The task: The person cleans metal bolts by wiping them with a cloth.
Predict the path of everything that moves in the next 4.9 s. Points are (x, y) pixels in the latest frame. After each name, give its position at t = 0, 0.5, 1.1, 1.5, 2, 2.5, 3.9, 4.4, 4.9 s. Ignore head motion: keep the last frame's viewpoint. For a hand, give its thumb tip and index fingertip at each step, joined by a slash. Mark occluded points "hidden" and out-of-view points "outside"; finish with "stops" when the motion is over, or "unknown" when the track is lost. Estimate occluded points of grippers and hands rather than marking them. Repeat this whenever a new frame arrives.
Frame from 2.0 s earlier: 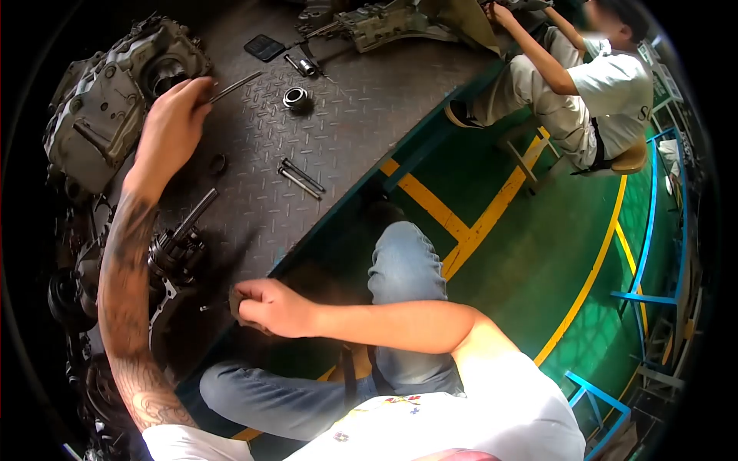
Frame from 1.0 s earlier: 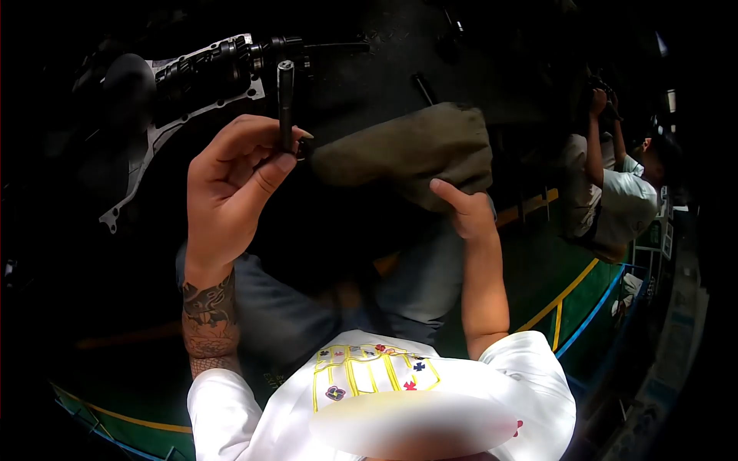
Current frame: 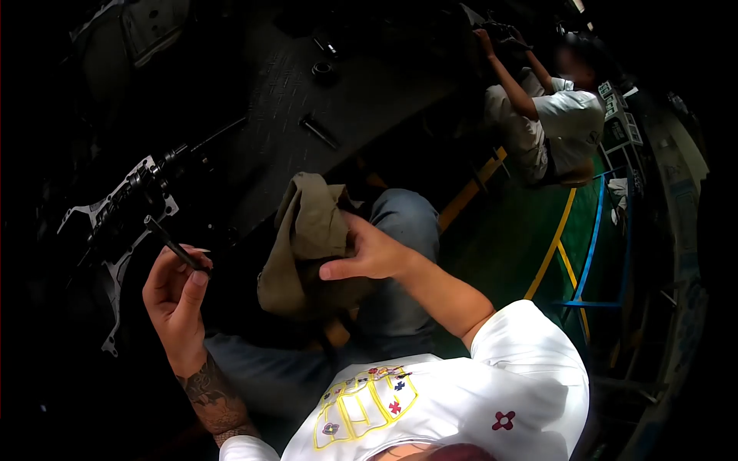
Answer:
long steel bolt: (178, 248) (173, 250) (176, 249) (177, 245) (184, 247) (231, 247) (223, 252) (236, 250) (246, 248)
olive green cloth: (309, 244) (302, 285) (314, 312) (307, 306) (313, 299) (282, 239) (271, 226) (268, 225) (277, 234)
left hand: (201, 273)/(192, 247) (193, 280)/(188, 253) (196, 276)/(192, 252) (197, 274)/(192, 249) (198, 281)/(196, 256) (212, 270)/(222, 263) (218, 268)/(220, 258) (229, 270)/(231, 259) (236, 266)/(240, 255)
right hand: (327, 270)/(306, 235) (305, 283)/(294, 260) (296, 294)/(289, 282) (303, 311)/(301, 288) (305, 297)/(298, 281) (291, 218)/(264, 208) (270, 221)/(264, 177) (264, 223)/(266, 178) (275, 230)/(264, 202)

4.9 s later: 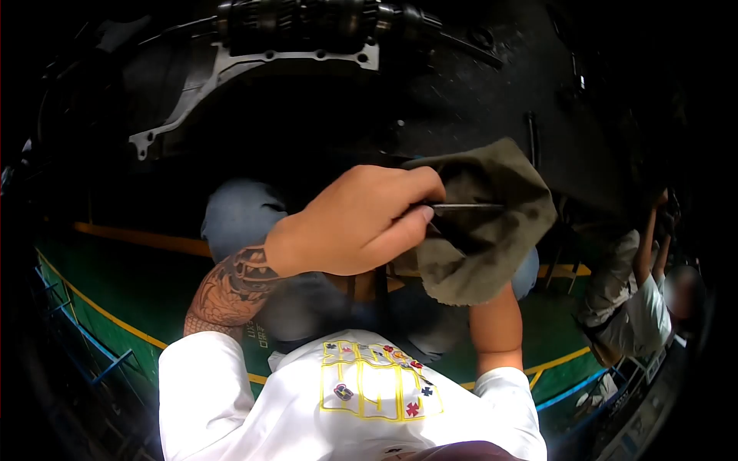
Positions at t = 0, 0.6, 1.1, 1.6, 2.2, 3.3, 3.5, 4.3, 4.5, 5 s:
long steel bolt: (452, 207) (436, 193) (439, 198) (440, 205) (438, 218) (438, 194) (436, 194) (420, 176) (430, 176) (440, 187)
olive green cloth: (482, 221) (483, 217) (486, 224) (486, 228) (480, 229) (464, 215) (461, 213) (452, 204) (459, 221) (470, 230)
left hand: (420, 213)/(432, 203) (404, 200)/(414, 188) (394, 212)/(412, 188) (381, 213)/(413, 189) (389, 212)/(419, 198) (414, 201)/(424, 182) (415, 201)/(415, 181) (400, 184)/(407, 150) (392, 169)/(395, 151) (404, 168)/(378, 175)
right hand: (487, 218)/(497, 177) (508, 195)/(497, 157) (516, 206)/(503, 168) (499, 199)/(485, 168) (500, 231)/(486, 195) (496, 204)/(502, 186) (492, 202)/(502, 189) (475, 193)/(483, 180) (477, 191)/(491, 183) (487, 204)/(504, 200)

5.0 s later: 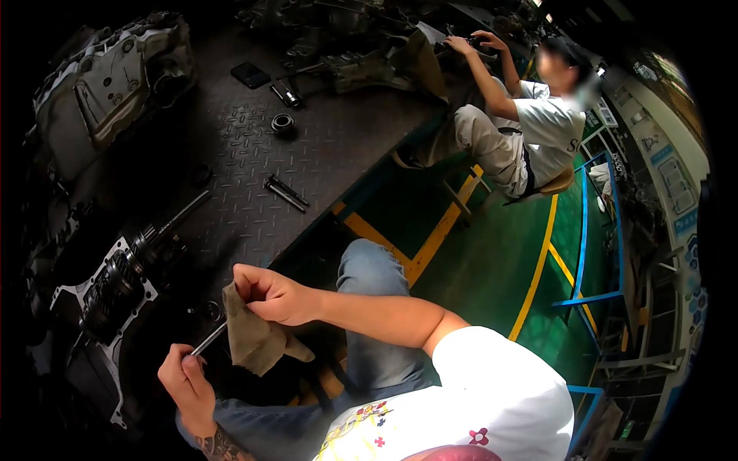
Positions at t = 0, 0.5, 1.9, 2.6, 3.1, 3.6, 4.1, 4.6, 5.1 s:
long steel bolt: (214, 335) (226, 337) (239, 341) (238, 351) (230, 332) (220, 334) (216, 334) (220, 336) (219, 330)
olive green cloth: (254, 334) (258, 320) (265, 326) (273, 335) (265, 324) (258, 328) stops
left hand: (190, 348)/(195, 356) (190, 358)/(176, 346) (146, 315)/(134, 326) (93, 350)/(92, 362) (225, 363)/(212, 351) (208, 355)/(204, 355) (195, 353)/(203, 356) (198, 355)/(198, 353) (198, 351)/(196, 347)
right hand: (250, 309)/(249, 298) (247, 293)/(247, 283) (254, 302)/(257, 293) (262, 307)/(263, 297) (254, 292)/(258, 284) (246, 297)/(250, 289) (251, 308)/(253, 297) (254, 308)/(258, 295) (254, 303)/(257, 291)

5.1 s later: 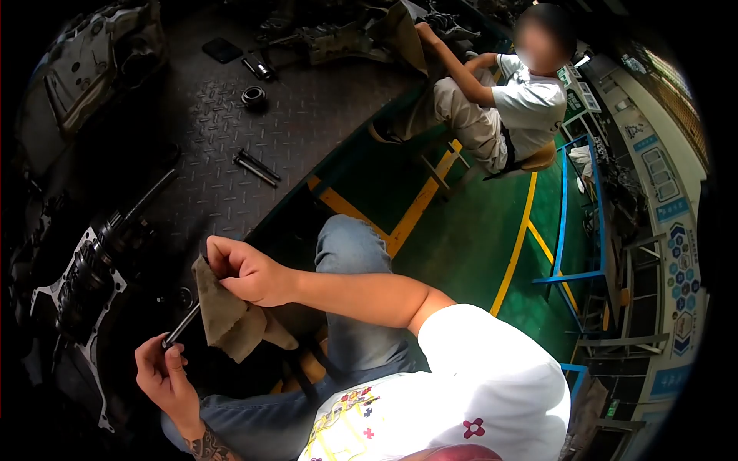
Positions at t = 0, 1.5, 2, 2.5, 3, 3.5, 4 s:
left hand: (169, 344)/(168, 339) (180, 345)/(188, 357) (186, 344)/(183, 337) (174, 342)/(172, 327) (186, 342)/(178, 326) (168, 332)/(192, 327) (177, 334)/(199, 337)
right hand: (223, 287)/(225, 273) (226, 292)/(227, 277) (225, 289)/(228, 276) (224, 296)/(231, 282) (227, 286)/(232, 274) (233, 285)/(238, 271) (237, 292)/(245, 280)

